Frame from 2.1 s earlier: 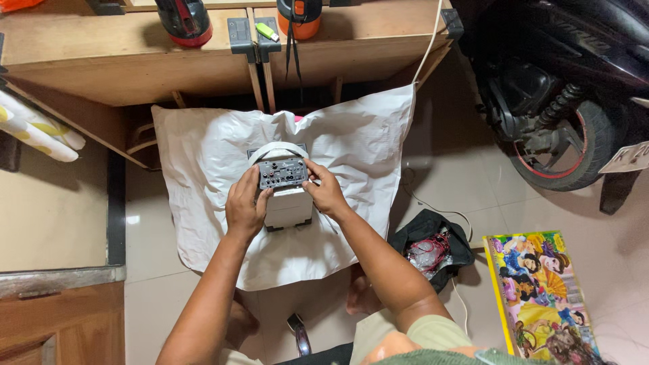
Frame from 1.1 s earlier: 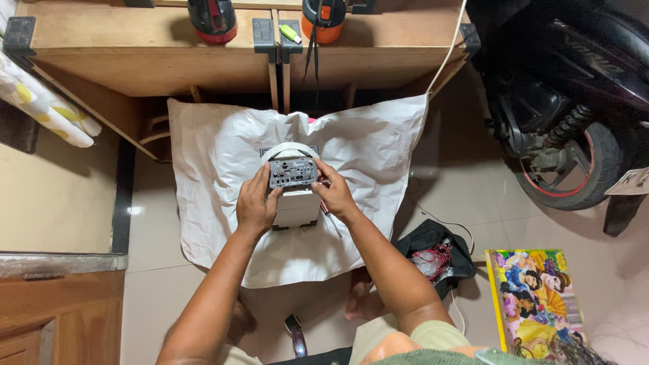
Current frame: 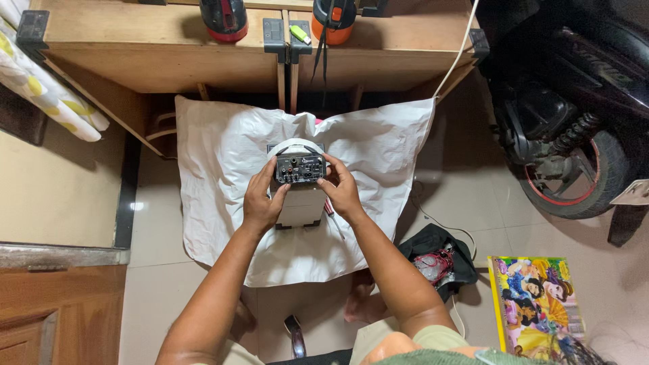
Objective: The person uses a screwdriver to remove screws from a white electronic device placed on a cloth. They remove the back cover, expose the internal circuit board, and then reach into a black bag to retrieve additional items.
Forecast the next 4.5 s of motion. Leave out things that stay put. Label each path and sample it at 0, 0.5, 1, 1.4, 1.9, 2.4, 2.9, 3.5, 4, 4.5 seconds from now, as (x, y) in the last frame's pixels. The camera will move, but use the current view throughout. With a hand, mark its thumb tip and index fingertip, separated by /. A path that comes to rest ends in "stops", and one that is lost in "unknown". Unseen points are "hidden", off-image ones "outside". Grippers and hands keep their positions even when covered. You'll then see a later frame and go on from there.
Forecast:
black control panel with circuit board: (300, 169) (300, 170) (299, 177) stops
left hand: (287, 187)/(274, 157) (287, 190)/(271, 155) (285, 194)/(278, 161) (284, 197)/(276, 159) (277, 191)/(275, 181) (274, 190)/(272, 183) (273, 177)/(271, 171) stops
right hand: (318, 182)/(323, 157) (319, 183)/(323, 157) (319, 187)/(323, 164) (321, 191)/(324, 171) (322, 192)/(327, 181) (322, 192)/(328, 181) (319, 188)/(324, 169) stops

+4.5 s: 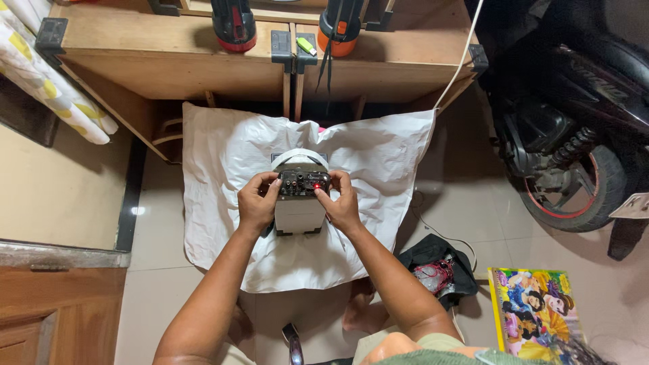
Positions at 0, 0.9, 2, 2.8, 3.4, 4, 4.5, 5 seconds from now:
black control panel with circuit board: (303, 184) (305, 178) (300, 190) (302, 195) (303, 220) (304, 225) (306, 232) (312, 228)
left hand: (279, 181)/(278, 176) (281, 179)/(279, 164) (273, 189)/(273, 192) (286, 197)/(277, 183) (287, 213)/(280, 211) (280, 215)/(278, 215) (286, 217)/(266, 181) (294, 210)/(270, 180)
right hand: (317, 191)/(327, 176) (328, 183)/(329, 167) (329, 200)/(327, 190) (329, 211)/(329, 198) (331, 197)/(338, 183) (330, 208)/(335, 185) (329, 206)/(330, 184) (329, 204)/(329, 178)

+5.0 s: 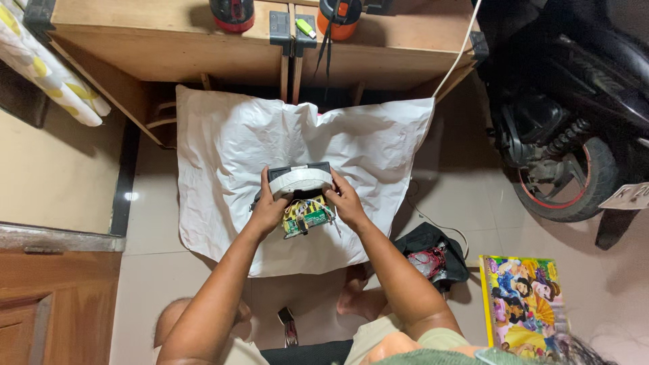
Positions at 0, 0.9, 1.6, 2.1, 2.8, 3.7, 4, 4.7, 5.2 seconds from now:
black control panel with circuit board: (307, 216) (320, 205) (325, 202) (327, 205) (326, 208) (327, 211) (326, 211) (325, 204) (321, 196)
left hand: (290, 197)/(265, 167) (295, 194)/(271, 171) (299, 192)/(272, 168) (300, 194)/(274, 171) (300, 198)/(276, 169) stops
right hand: (325, 193)/(326, 167) (347, 186)/(352, 168) (313, 226)/(355, 186) (322, 229)/(354, 183) (321, 243)/(344, 186) (327, 248)/(343, 185) (326, 249)/(343, 185) (321, 230)/(348, 183) (312, 212)/(342, 174)

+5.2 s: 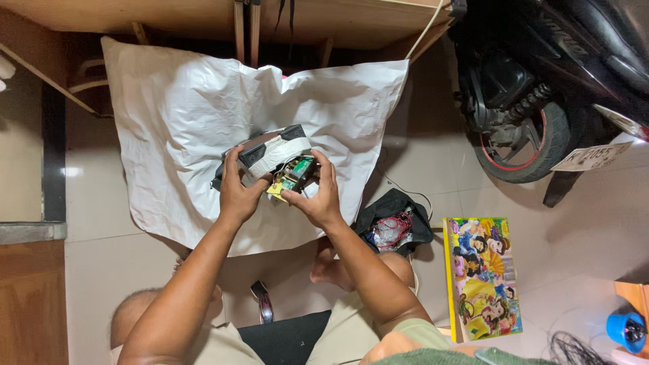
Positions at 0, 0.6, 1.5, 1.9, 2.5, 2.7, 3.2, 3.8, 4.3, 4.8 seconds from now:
white portable speaker box with handle: (276, 160) (271, 160) (267, 163) (267, 163) (264, 165) (255, 166) stops
black control panel with circuit board: (293, 177) (290, 178) (298, 165) (296, 168) (301, 164) (298, 163) stops
left hand: (269, 178)/(241, 145) (267, 178)/(239, 144) (266, 184)/(238, 148) (268, 183)/(239, 148) (269, 182)/(227, 146) (278, 190)/(271, 179) (293, 190)/(297, 194) (290, 183)/(292, 189) (288, 181)/(289, 187) (285, 184)/(286, 189)
right hand: (283, 195)/(315, 151) (280, 202)/(313, 146) (298, 174)/(319, 143) (295, 178)/(314, 144) (301, 173)/(317, 142) (299, 173)/(317, 142) (293, 172)/(313, 140) (295, 168)/(313, 139) stops

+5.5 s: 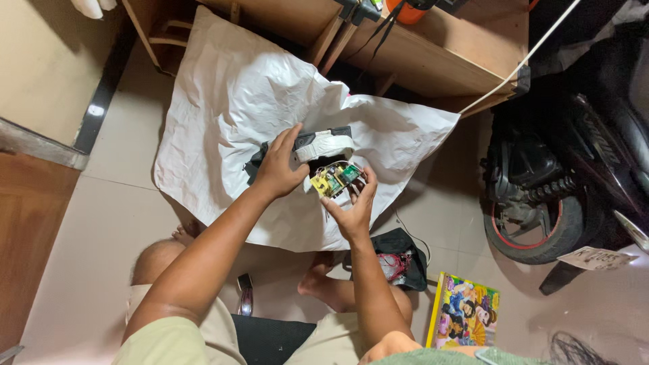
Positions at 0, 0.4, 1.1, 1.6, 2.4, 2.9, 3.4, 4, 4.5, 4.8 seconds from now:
white portable speaker box with handle: (313, 157) (313, 157) (315, 157) (316, 160) (313, 157) (309, 158) (309, 155) (312, 157) (303, 148) (300, 144)
black control panel with circuit board: (339, 181) (333, 188) (332, 192) (335, 192) (320, 204) (315, 202) (313, 199) (314, 205) (321, 182) (314, 170)
left hand: (305, 166)/(298, 123) (304, 166)/(300, 130) (303, 170)/(302, 135) (302, 173)/(299, 136) (296, 173)/(298, 136) (290, 171)/(293, 130) (290, 164)/(294, 128) (293, 170)/(298, 136) (287, 146)/(285, 113) (284, 138)/(281, 106)
right hand: (323, 200)/(365, 167) (311, 211)/(367, 180) (311, 222)/(353, 193) (367, 189)/(356, 174) (339, 194)/(339, 190) (333, 195)/(331, 189) (331, 193)/(330, 186) (331, 196)/(331, 198) (364, 202)/(372, 183) (442, 233)/(438, 225)

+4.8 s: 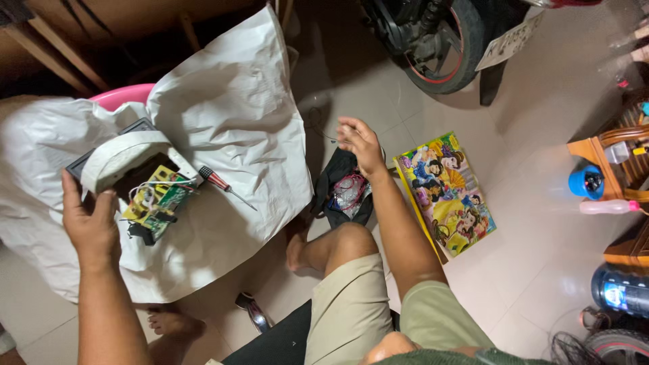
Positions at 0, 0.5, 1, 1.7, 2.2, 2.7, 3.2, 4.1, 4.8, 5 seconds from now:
white portable speaker box with handle: (140, 177) (116, 172) stops
black control panel with circuit board: (158, 203) (147, 202) (147, 202) (121, 191) (114, 192) (105, 188) stops
black fabric bag with wires: (346, 191) (346, 191) (349, 179) (346, 176) (345, 177) (347, 178) (347, 178) (359, 184) (305, 160) (256, 210)
left hand: (110, 193)/(69, 167) (91, 204)/(74, 189) (72, 213)/(55, 204) (65, 191)/(61, 179) (62, 190)/(54, 181) (28, 213)/(34, 209) (22, 282)/(15, 282) (89, 258)/(41, 269) (135, 234)/(163, 226) (128, 244)/(168, 224)
right hand: (347, 129)/(341, 121) (345, 205)/(351, 182) (338, 191)/(350, 175) (336, 219)/(354, 200) (345, 214)/(350, 210) (335, 221)/(343, 207) (350, 207)/(359, 202) (390, 171)/(390, 158) (399, 131)/(389, 130) (330, 159)/(317, 157)

